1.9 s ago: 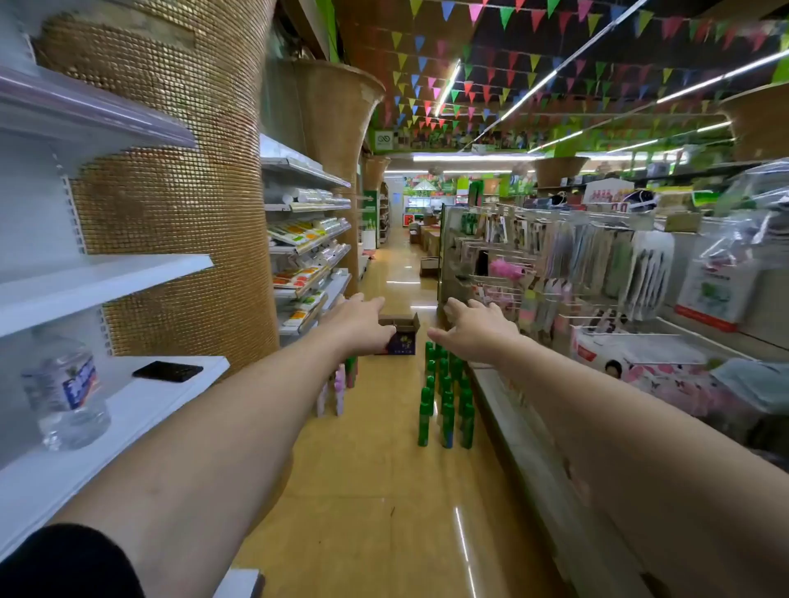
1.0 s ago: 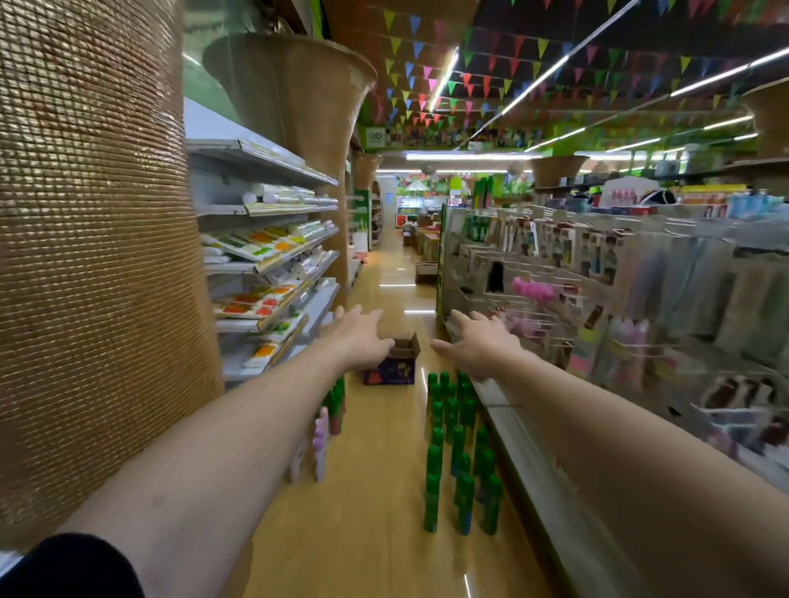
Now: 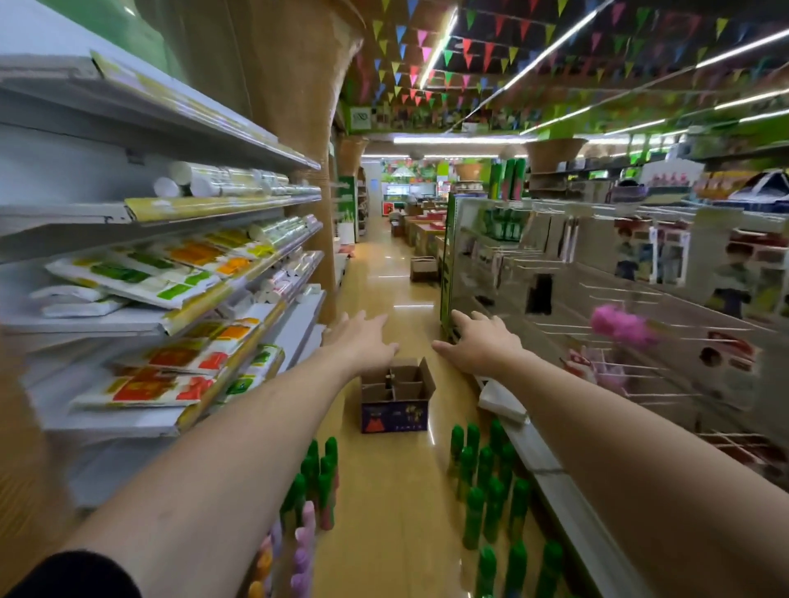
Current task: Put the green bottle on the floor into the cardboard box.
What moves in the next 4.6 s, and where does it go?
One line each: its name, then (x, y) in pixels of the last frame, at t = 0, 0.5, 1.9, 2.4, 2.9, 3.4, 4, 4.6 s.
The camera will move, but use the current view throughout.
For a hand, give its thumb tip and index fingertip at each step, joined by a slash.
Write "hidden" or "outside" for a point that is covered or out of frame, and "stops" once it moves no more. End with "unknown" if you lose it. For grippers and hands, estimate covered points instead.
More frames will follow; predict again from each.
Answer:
left hand: (399, 342)/(383, 310) (396, 279)/(385, 263) (434, 252)/(430, 243) (496, 280)/(500, 271) (507, 341)/(515, 338) (475, 411)/(486, 411) (468, 457)/(478, 454) (464, 462)/(474, 462)
right hand: (431, 341)/(454, 308) (416, 279)/(430, 264) (444, 254)/(456, 247) (500, 284)/(518, 281) (508, 342)/(526, 350) (486, 432)/(495, 450) (471, 480)/(489, 494) (469, 493)/(481, 500)

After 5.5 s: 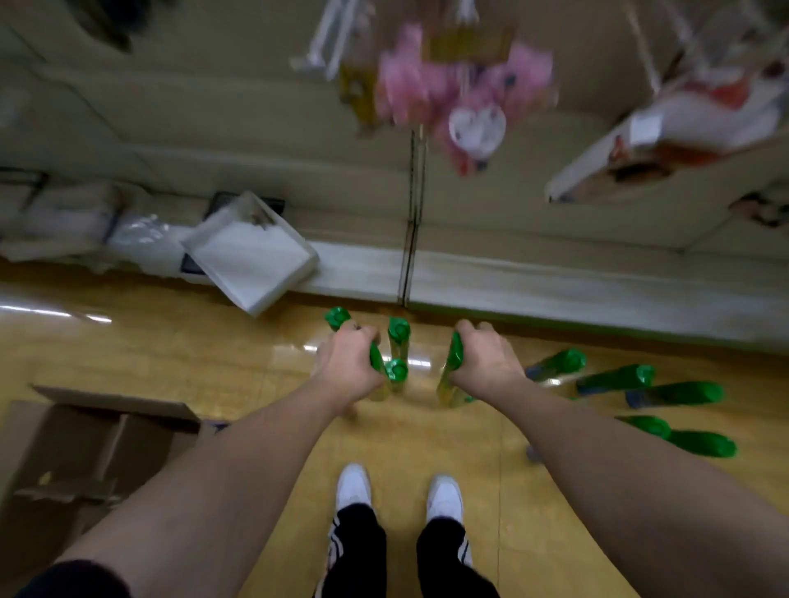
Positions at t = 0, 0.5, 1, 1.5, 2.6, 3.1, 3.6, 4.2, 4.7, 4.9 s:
green spray bottle with yellow base: (376, 370) outside hidden hidden outside (90, 484) (103, 481) (70, 495) stops
green spray bottle with yellow base: (451, 369) (167, 189) hidden hidden (14, 458) (95, 460) (110, 465) stops
left hand: (380, 374)/(378, 342) outside unknown
right hand: (453, 377)/(456, 339) (109, 179)/(87, 77) unknown

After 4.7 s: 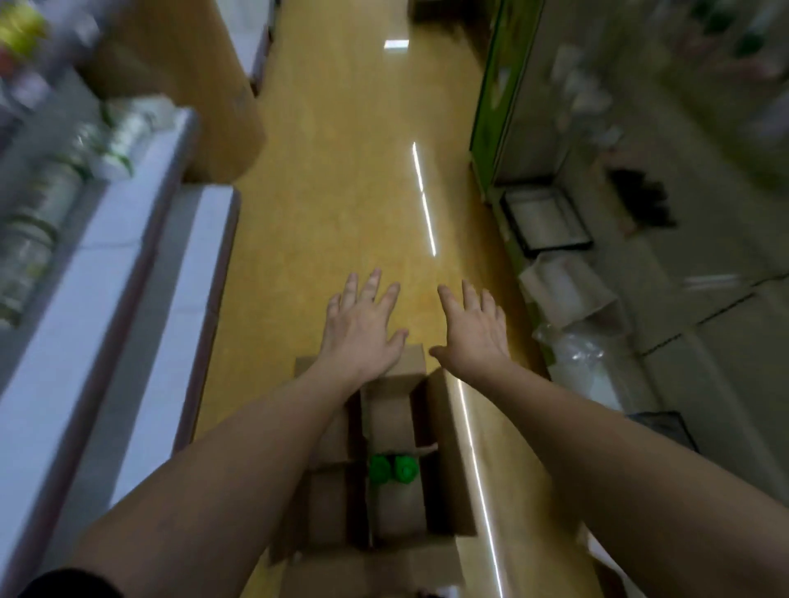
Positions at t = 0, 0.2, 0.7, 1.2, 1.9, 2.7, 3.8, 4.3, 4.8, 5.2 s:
green spray bottle with yellow base: hidden hidden hidden outside outside outside outside outside outside (389, 555)
left hand: (407, 325)/(393, 277) (473, 259)/(458, 191) outside unknown
right hand: (430, 345)/(443, 280) (486, 297)/(515, 211) outside unknown

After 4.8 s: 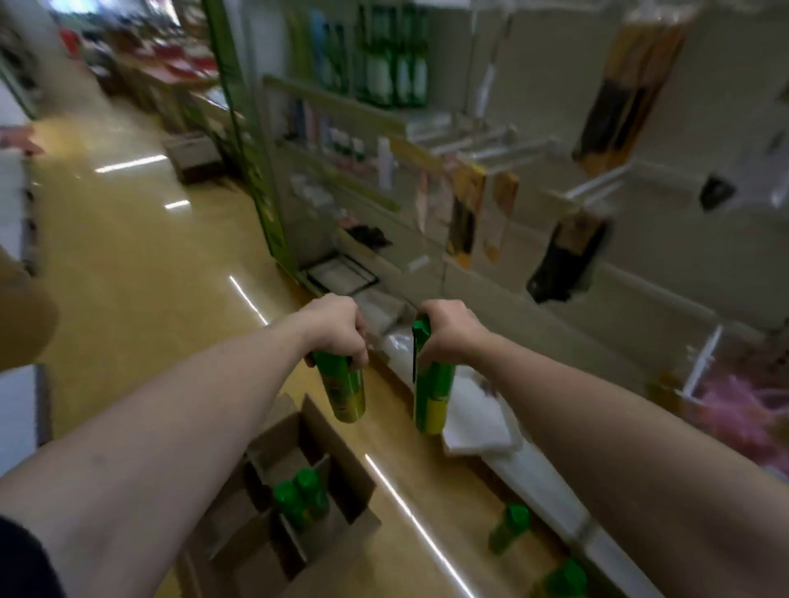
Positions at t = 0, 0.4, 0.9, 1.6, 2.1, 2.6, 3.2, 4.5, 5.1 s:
green spray bottle with yellow base: (340, 382) (214, 333) (199, 391) hidden hidden hidden (298, 514) (274, 458) hidden
green spray bottle with yellow base: (432, 379) (297, 310) (256, 360) (297, 404) (306, 441) (312, 451) (316, 456) (296, 423) hidden
left hand: (364, 364)/(366, 344) (240, 310)/(240, 298) (222, 373)/(216, 366) (285, 454)/(283, 448) (308, 498)/(311, 493) (310, 510)/(312, 503) (308, 521)/(309, 510) (245, 396)/(225, 378) (205, 180)/(172, 145)
right hand: (417, 363)/(419, 330) (289, 291)/(288, 256) (252, 351)/(246, 329) (304, 412)/(307, 395) (312, 453)/(317, 435) (309, 461)/(321, 446) (327, 457)/(340, 455) (267, 391)/(273, 384) (224, 187)/(227, 154)

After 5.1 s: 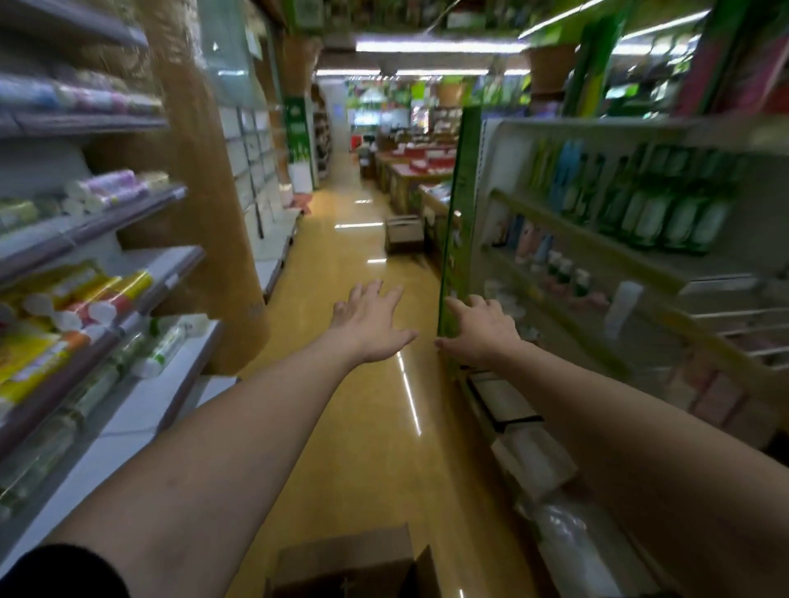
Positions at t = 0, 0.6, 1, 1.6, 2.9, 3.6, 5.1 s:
green spray bottle with yellow base: hidden hidden hidden outside outside outside (413, 497)
green spray bottle with yellow base: hidden hidden hidden outside outside outside (571, 571)
left hand: (417, 327)/(397, 281) (659, 417)/(652, 336) outside unknown
right hand: (434, 337)/(447, 297) (690, 440)/(750, 396) unknown

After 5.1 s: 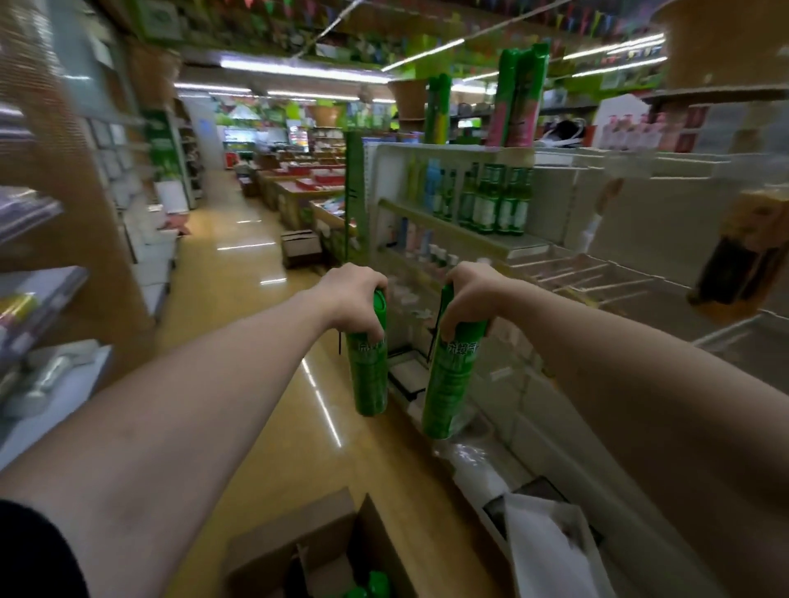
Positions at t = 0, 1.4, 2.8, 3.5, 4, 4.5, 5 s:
green spray bottle with yellow base: (367, 358) (366, 597) outside outside outside hidden hidden
green spray bottle with yellow base: (451, 365) (384, 582) outside outside outside hidden hidden
left hand: (386, 339)/(387, 302) outside/(368, 575) outside (355, 587)/(343, 560) (338, 365)/(317, 342) (363, 257)/(346, 229) (515, 319)/(509, 286)
right hand: (440, 338)/(452, 308) (383, 583)/(388, 560) outside/(394, 596) (381, 588)/(384, 545) (349, 375)/(352, 344) (365, 279)/(377, 237) (519, 352)/(559, 307)

